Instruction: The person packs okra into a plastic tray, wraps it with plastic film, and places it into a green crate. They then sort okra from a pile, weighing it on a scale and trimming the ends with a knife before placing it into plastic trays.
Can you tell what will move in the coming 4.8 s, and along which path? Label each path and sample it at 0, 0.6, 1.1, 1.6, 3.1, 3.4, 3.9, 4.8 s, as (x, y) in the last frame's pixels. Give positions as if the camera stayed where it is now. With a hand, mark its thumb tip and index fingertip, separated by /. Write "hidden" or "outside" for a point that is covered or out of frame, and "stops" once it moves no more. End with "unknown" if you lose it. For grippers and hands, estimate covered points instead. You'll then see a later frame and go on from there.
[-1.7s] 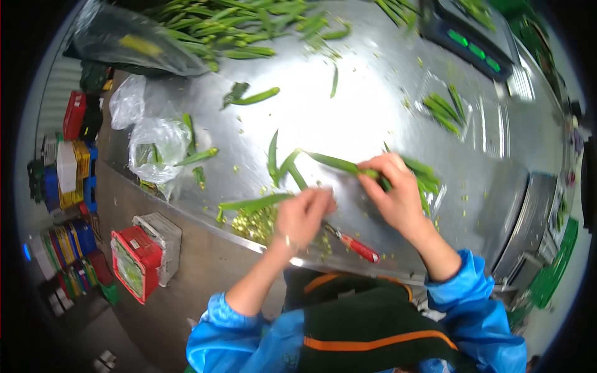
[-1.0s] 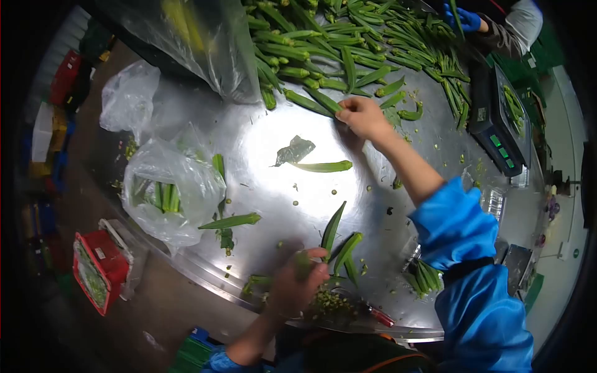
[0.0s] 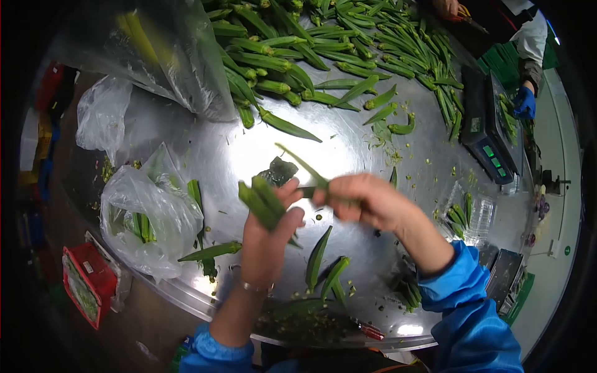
bunch of okra pods: (268, 207) (278, 189) (253, 208) (240, 231) (263, 221) (260, 226) (276, 206) (424, 311)
left hand: (296, 209)/(293, 188) (284, 178)/(284, 159) (264, 217)/(262, 196) (262, 244)/(258, 223) (284, 228)/(282, 205) (273, 235)/(273, 209) (295, 223)/(290, 186) (409, 316)/(435, 301)
right hand: (333, 180)/(324, 195) (372, 113)/(372, 100) (352, 189)/(335, 173) (376, 118)/(369, 111) (320, 144)/(321, 138) (340, 107)/(331, 92) (365, 83)/(368, 69) (459, 295)/(462, 283)

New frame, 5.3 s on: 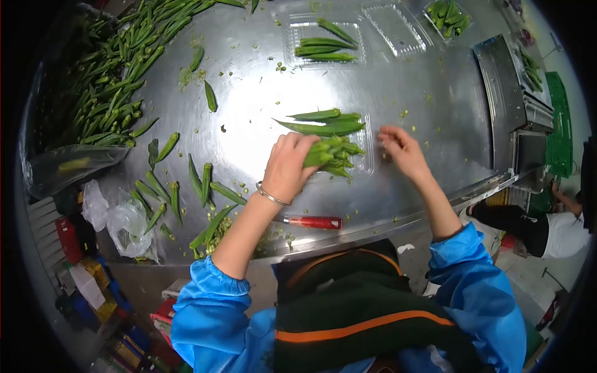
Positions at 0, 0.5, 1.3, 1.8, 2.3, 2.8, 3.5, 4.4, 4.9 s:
clear plastic tray with okra: (331, 145) (339, 142) (452, 106) (458, 98) stops
empty clear plastic tray: (396, 29) (396, 29) (396, 29) (399, 24) (315, 134) (320, 144) stops
bunch of okra pods: (322, 152) (328, 156) (399, 155) (308, 150) (313, 96) (336, 39) (316, 67) stops
bunch of large okra pods: hidden hidden hidden hidden hidden hidden hidden (119, 125) (129, 110)
left hand: (317, 165)/(318, 140) (337, 164)/(338, 139) (404, 146)/(419, 134) (350, 130)/(344, 121) (310, 99)/(316, 66) (338, 52)/(333, 16) (178, 125)/(172, 119) (115, 140)/(119, 141) (137, 108)/(142, 106)
right hand: (382, 141)/(378, 132) (385, 157)/(382, 148) (485, 135)/(487, 130) (411, 45)/(412, 43) (353, 161)/(347, 154) (376, 118)/(378, 98) (371, 60)/(370, 44) (105, 124)/(123, 105) (118, 95)/(127, 96)

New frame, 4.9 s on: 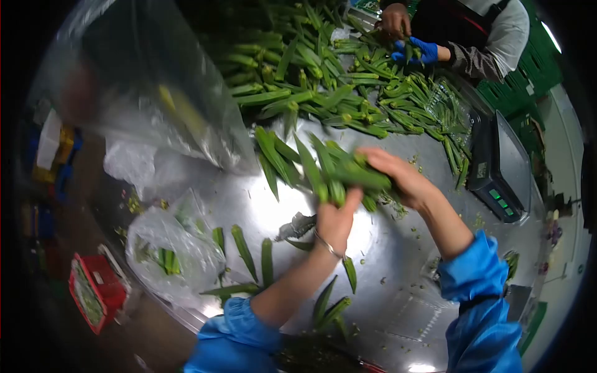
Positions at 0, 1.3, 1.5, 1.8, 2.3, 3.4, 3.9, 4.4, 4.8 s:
bunch of large okra pods: (340, 173) (285, 300) (290, 303) (298, 298) (316, 328) (309, 312) (305, 300) (329, 331) (286, 307)
long curved okra pod: (303, 245) (303, 245) (312, 253) (336, 279) hidden hidden hidden hidden hidden
left hand: (356, 189)/(349, 182) (296, 313)/(297, 294) (293, 319)/(294, 295) (301, 328)/(300, 302) (302, 342)/(302, 340) (326, 333)/(331, 305) (328, 316)/(329, 303) (334, 328)/(332, 318) (309, 329)/(304, 304)
right hand: (369, 154)/(352, 152) (319, 302)/(319, 293) (335, 262)/(331, 249) (364, 281)/(348, 281) (343, 334)/(336, 339) (409, 249)/(408, 237) (386, 266)/(388, 249) (391, 284)/(377, 279) (371, 239)/(373, 227)

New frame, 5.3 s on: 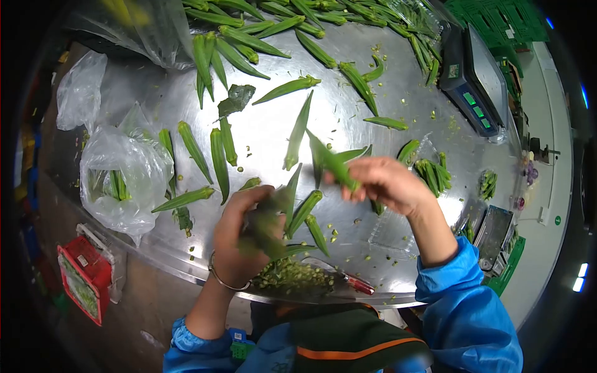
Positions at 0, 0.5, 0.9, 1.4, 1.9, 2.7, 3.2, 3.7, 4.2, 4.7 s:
red-handled knife: (344, 277) (344, 277) (344, 277) (344, 277) (344, 277) (344, 277) (352, 281) (433, 263) (447, 228) (460, 193)
bunch of large okra pods: (264, 224) (248, 213) (287, 227) (388, 240) (450, 190) (450, 199) stops
slender okra pod: (298, 132) (297, 140) (409, 197) (412, 242) hidden hidden hidden hidden hidden hidden
left hand: (282, 223)/(272, 193) (278, 237)/(267, 199) (331, 265)/(321, 211) (395, 263)/(389, 247) (443, 193)/(461, 186) (400, 159)/(408, 144) (373, 299)/(387, 286) (462, 232)/(466, 226) (452, 189)/(453, 184) (483, 191)/(480, 182)
right hand: (354, 174)/(334, 174) (302, 136)/(292, 125) (415, 193)/(386, 172) (394, 286)/(386, 286) (453, 251)/(449, 249) (449, 207)/(450, 197) (402, 290)/(397, 284) (455, 274)/(448, 267) (467, 236)/(468, 224) (481, 209)/(489, 196)

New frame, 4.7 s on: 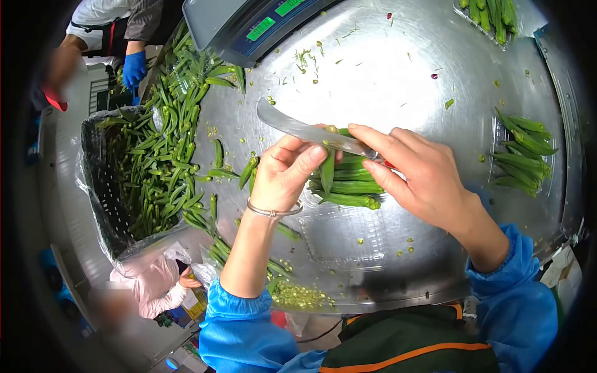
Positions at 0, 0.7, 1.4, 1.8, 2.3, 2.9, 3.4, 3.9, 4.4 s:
red-handled knife: (359, 149) (449, 151) (420, 173) (428, 169) (394, 149) (435, 152) (432, 177) (388, 195) (428, 171)
left hand: (320, 151)/(327, 126) (375, 151)/(373, 131) (356, 159)/(364, 144) (372, 155)/(371, 136) (367, 136)/(365, 126) (339, 158)/(343, 141) (364, 185)/(369, 163) (363, 199)/(364, 175) (344, 190)/(347, 171)
right hand: (375, 168)/(361, 130) (447, 158)/(442, 144) (419, 185)/(418, 163) (425, 180)/(425, 159) (408, 168)/(405, 135) (432, 162)/(431, 146) (429, 190)/(428, 171) (406, 210)/(402, 178) (424, 183)/(427, 162)

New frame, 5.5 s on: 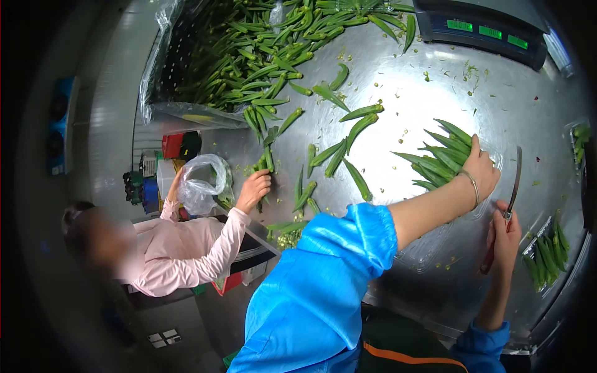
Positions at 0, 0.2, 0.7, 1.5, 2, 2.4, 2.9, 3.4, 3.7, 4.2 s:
red-handled knife: (508, 213) (500, 213) (505, 225) (498, 190) (500, 179) (492, 174) (507, 246) (432, 315) (452, 298) (477, 301)
left hand: (484, 186)/(485, 172) (487, 195)/(485, 180) (456, 174)/(455, 169) (478, 192)/(482, 183) (482, 159)/(483, 158) (478, 160)/(479, 156) (475, 159)/(472, 156) (445, 232)/(443, 225) (434, 214)/(444, 211) (465, 217)/(475, 204)
right hand: (497, 211)/(496, 202) (493, 210)/(492, 204) (496, 221)/(496, 214) (489, 200)/(499, 193) (494, 192)/(503, 184) (490, 188)/(495, 182) (496, 243)/(492, 247) (426, 320)/(431, 321) (440, 303)/(442, 303) (467, 302)/(479, 281)

